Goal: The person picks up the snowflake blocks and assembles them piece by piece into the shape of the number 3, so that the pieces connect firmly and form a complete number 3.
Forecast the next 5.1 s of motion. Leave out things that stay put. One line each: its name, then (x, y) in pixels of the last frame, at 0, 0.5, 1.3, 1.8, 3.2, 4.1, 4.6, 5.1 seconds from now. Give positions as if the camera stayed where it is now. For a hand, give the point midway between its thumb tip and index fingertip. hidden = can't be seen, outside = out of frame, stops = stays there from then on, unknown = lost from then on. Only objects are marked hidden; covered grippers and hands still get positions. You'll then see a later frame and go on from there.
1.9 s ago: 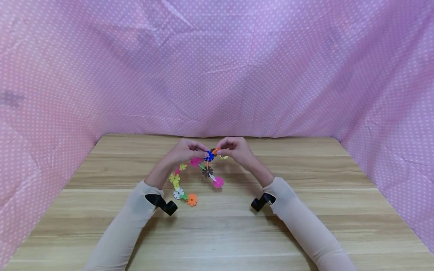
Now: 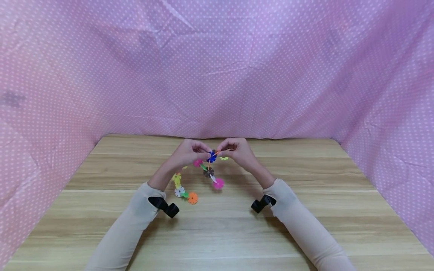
yellow snowflake block: (224, 157) (224, 157) (222, 156) (223, 159) (228, 148) stops
right hand: (215, 153) (219, 149) (221, 157) (222, 160) (228, 146) stops

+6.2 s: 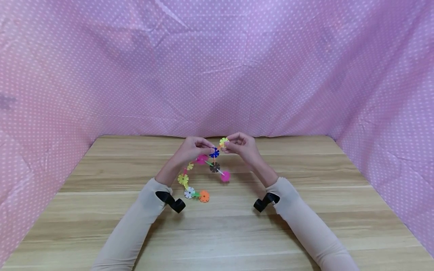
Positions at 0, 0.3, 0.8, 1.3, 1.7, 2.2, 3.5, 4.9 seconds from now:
multicolored snowflake block chain: (202, 160) (205, 163) (203, 175) (198, 177) (192, 176) stops
orange snowflake block: (219, 148) (220, 151) (214, 157) (208, 158) (204, 157) stops
yellow snowflake block: (224, 143) (223, 145) (216, 151) (212, 151) stops
left hand: (212, 150) (214, 152) (212, 151) (206, 151) (202, 150) (202, 148) (205, 148) (206, 149)
right hand: (224, 142) (223, 143) (217, 149) (218, 146) (213, 153) (207, 155) (217, 148) (217, 149)

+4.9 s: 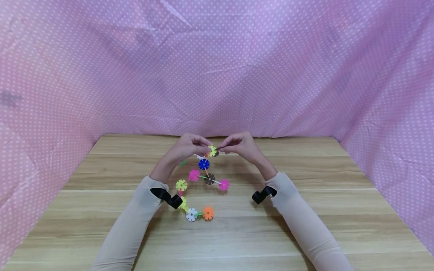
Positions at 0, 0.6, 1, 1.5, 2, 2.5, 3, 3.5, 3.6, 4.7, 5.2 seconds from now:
brown snowflake block: (216, 153) (216, 153) (216, 153) (216, 153) (216, 153) (218, 155) (222, 158) (224, 147) stops
right hand: (219, 149) (218, 149) (218, 148) (220, 153) (215, 154) (214, 157) (220, 157) (224, 145) (224, 144) stops

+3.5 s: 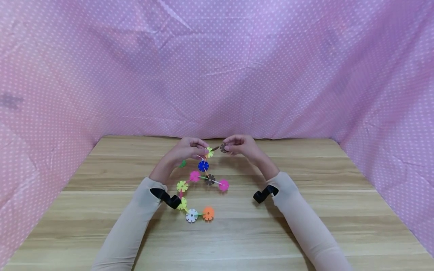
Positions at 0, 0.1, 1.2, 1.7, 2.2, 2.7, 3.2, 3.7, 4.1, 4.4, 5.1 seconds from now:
multicolored snowflake block chain: (195, 176) (195, 176) (196, 176) (197, 175) (195, 175) (204, 179) (221, 189) (211, 194) (206, 196) (198, 195) (196, 194)
orange snowflake block: (206, 158) (206, 158) (208, 158) (209, 157) (207, 158) (215, 161) (219, 167) (211, 173) (204, 174) (195, 173) (195, 173)
yellow snowflake block: (209, 152) (209, 152) (211, 152) (212, 151) (210, 152) (216, 154) (218, 159) (208, 164) (201, 167) (193, 165) (193, 165)
dark brown snowflake block: (216, 148) (216, 148) (217, 148) (218, 148) (217, 149) (220, 150) (221, 154) (212, 158) (205, 160) (197, 159) (197, 159)
brown snowflake block: (224, 148) (224, 147) (223, 143) (224, 145) (222, 147) (224, 145) (223, 148) (216, 152) (209, 154) (201, 153) (200, 152)
left hand: (206, 151) (206, 151) (207, 150) (208, 150) (207, 150) (213, 154) (215, 159) (212, 152) (205, 153) (197, 152) (195, 152)
right hand: (223, 147) (224, 145) (223, 141) (222, 142) (222, 145) (223, 144) (223, 145) (216, 151) (214, 148) (210, 155) (202, 161)

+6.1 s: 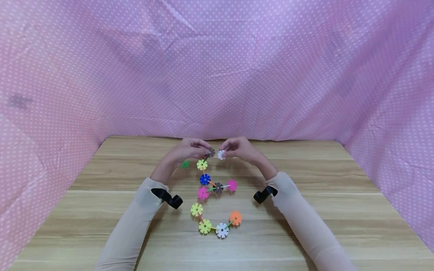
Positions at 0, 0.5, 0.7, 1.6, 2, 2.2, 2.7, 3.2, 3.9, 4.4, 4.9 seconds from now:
multicolored snowflake block chain: (203, 193) (203, 193) (204, 193) (205, 196) (204, 196) (204, 197) (203, 197) (196, 200) (174, 201) (171, 201) (178, 199)
orange snowflake block: (203, 172) (205, 172) (205, 172) (206, 175) (205, 175) (205, 175) (203, 176) (193, 178) (172, 178) (169, 178) (181, 177)
yellow snowflake block: (202, 164) (203, 164) (203, 164) (204, 167) (204, 167) (203, 167) (201, 167) (191, 170) (170, 171) (167, 171) (180, 168)
dark brown snowflake block: (206, 158) (208, 158) (208, 158) (209, 160) (209, 160) (208, 161) (206, 161) (195, 163) (175, 164) (171, 163) (185, 161)
brown snowflake block: (211, 153) (212, 153) (212, 153) (214, 154) (213, 154) (212, 155) (210, 155) (200, 156) (179, 156) (176, 157) (190, 156)
white snowflake block: (222, 154) (222, 151) (222, 151) (220, 152) (220, 153) (219, 152) (217, 153) (207, 154) (186, 154) (183, 154) (197, 154)
green snowflake block: (185, 164) (185, 164) (185, 164) (185, 164) (185, 164) (185, 164) (185, 164) (185, 164) (185, 164) (185, 164) (206, 171)
left hand: (207, 150) (209, 150) (209, 150) (210, 153) (210, 153) (209, 153) (206, 152) (196, 154) (174, 155) (171, 156) (186, 154)
right hand: (220, 154) (221, 152) (221, 152) (220, 153) (219, 154) (218, 153) (216, 153) (212, 154) (191, 166) (182, 168) (204, 173)

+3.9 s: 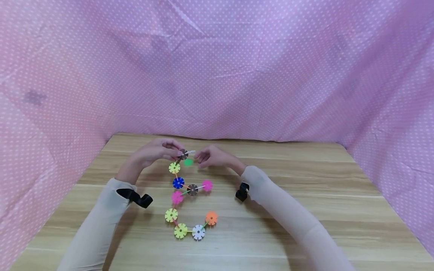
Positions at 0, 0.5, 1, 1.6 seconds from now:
multicolored snowflake block chain: (178, 197) (175, 197) (182, 195) (200, 186)
orange snowflake block: (176, 175) (174, 175) (185, 174) (204, 165)
yellow snowflake block: (174, 168) (172, 168) (184, 166) (204, 158)
dark brown snowflake block: (179, 161) (176, 161) (189, 159) (208, 152)
brown snowflake block: (184, 154) (180, 155) (194, 154) (213, 147)
white snowflake block: (191, 152) (187, 152) (201, 152) (218, 145)
green snowflake block: (189, 162) (189, 162) (209, 169) (228, 162)
left hand: (179, 153) (176, 154) (190, 152) (209, 145)
right hand: (195, 164) (186, 165) (207, 171) (226, 163)

